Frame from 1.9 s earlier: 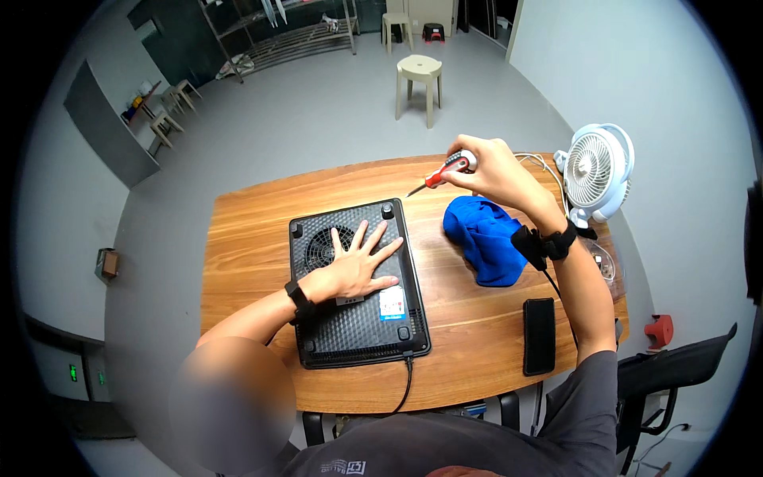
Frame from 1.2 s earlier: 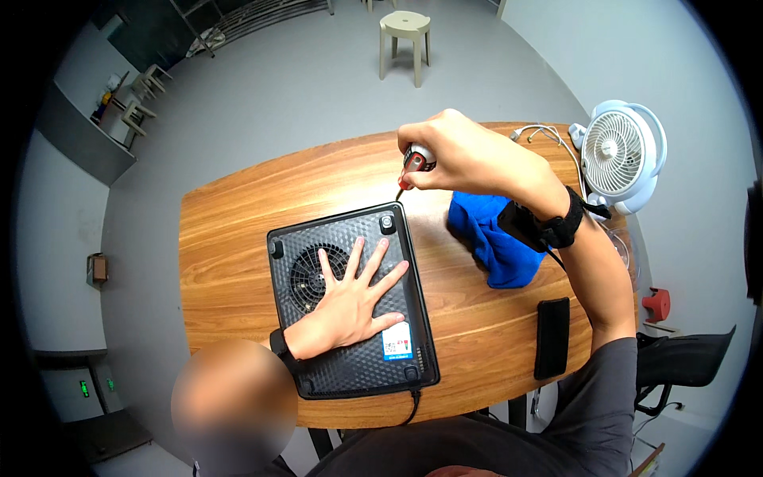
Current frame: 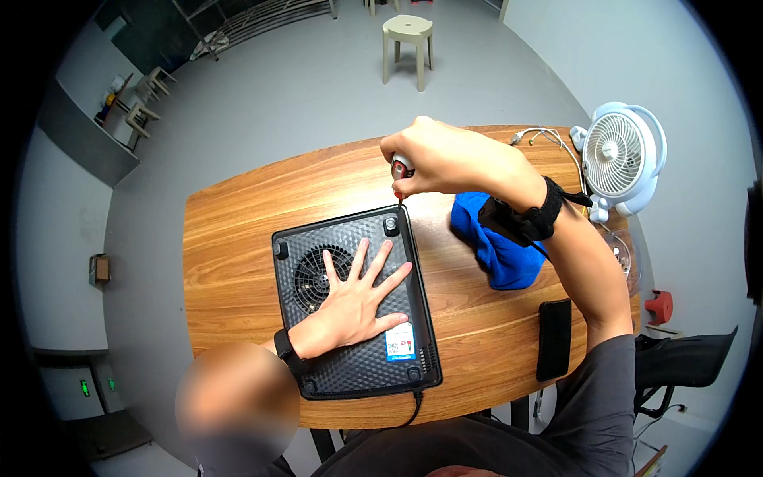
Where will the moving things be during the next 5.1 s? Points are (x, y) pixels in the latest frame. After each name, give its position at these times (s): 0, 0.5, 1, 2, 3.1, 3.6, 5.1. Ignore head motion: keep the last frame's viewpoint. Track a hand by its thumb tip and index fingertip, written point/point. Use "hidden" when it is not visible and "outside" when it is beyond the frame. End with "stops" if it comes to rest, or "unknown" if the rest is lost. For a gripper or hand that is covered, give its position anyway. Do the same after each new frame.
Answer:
red-handled screwdriver: (401, 176) (396, 189) (401, 193) (401, 191) (402, 189) (403, 192) (316, 255)
right hand: (400, 183)/(405, 164) (379, 169)/(384, 153) (392, 165)/(417, 185) (395, 169)/(415, 171) (392, 164)/(400, 141) (397, 169)/(409, 162) (307, 241)/(333, 219)

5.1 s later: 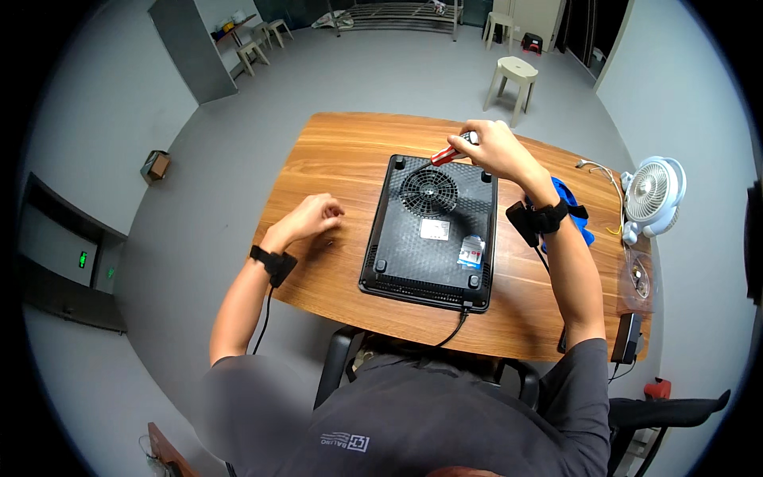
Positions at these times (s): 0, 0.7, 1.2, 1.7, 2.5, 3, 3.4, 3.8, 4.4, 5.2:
red-handled screwdriver: (445, 155) (443, 167) (437, 171) (438, 174) (441, 174) (443, 172) (445, 163) (436, 127) (398, 127) (392, 129)
left hand: (341, 221)/(341, 211) (334, 236)/(330, 232) (391, 197)/(391, 189) (392, 199)/(394, 191) (395, 201)/(402, 186) (397, 200)/(402, 185) (398, 199)/(399, 168) (415, 232)/(425, 188) unknown
right hand: (450, 137)/(463, 141) (446, 154)/(462, 160) (446, 158)/(458, 163) (445, 159)/(455, 164) (452, 165)/(459, 163) (453, 160)/(463, 163) (455, 152)/(467, 154) (439, 116)/(453, 113) (401, 123)/(414, 115) (393, 125)/(405, 116)

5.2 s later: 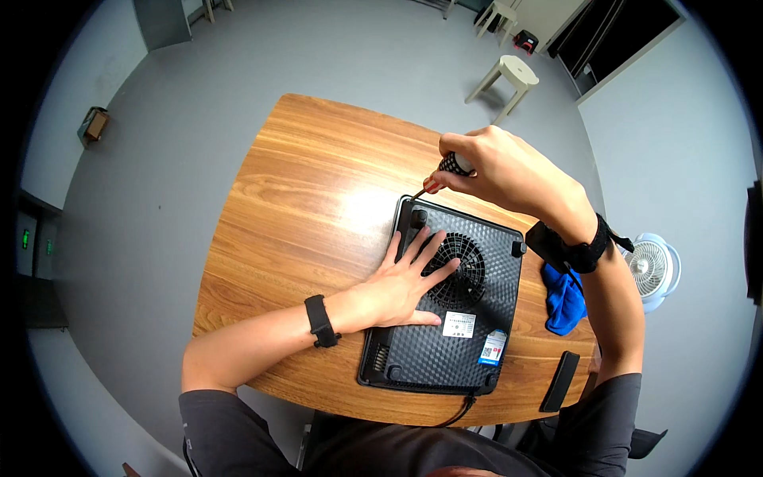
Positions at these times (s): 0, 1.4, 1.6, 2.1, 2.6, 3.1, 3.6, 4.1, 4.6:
right hand: (440, 179)/(458, 164) (437, 149)/(469, 171) (435, 154)/(456, 142) (427, 168)/(456, 160) (421, 146)/(443, 146) (432, 170)/(443, 170) (437, 173)/(444, 166) (442, 161)/(449, 175) (468, 165)/(473, 164)

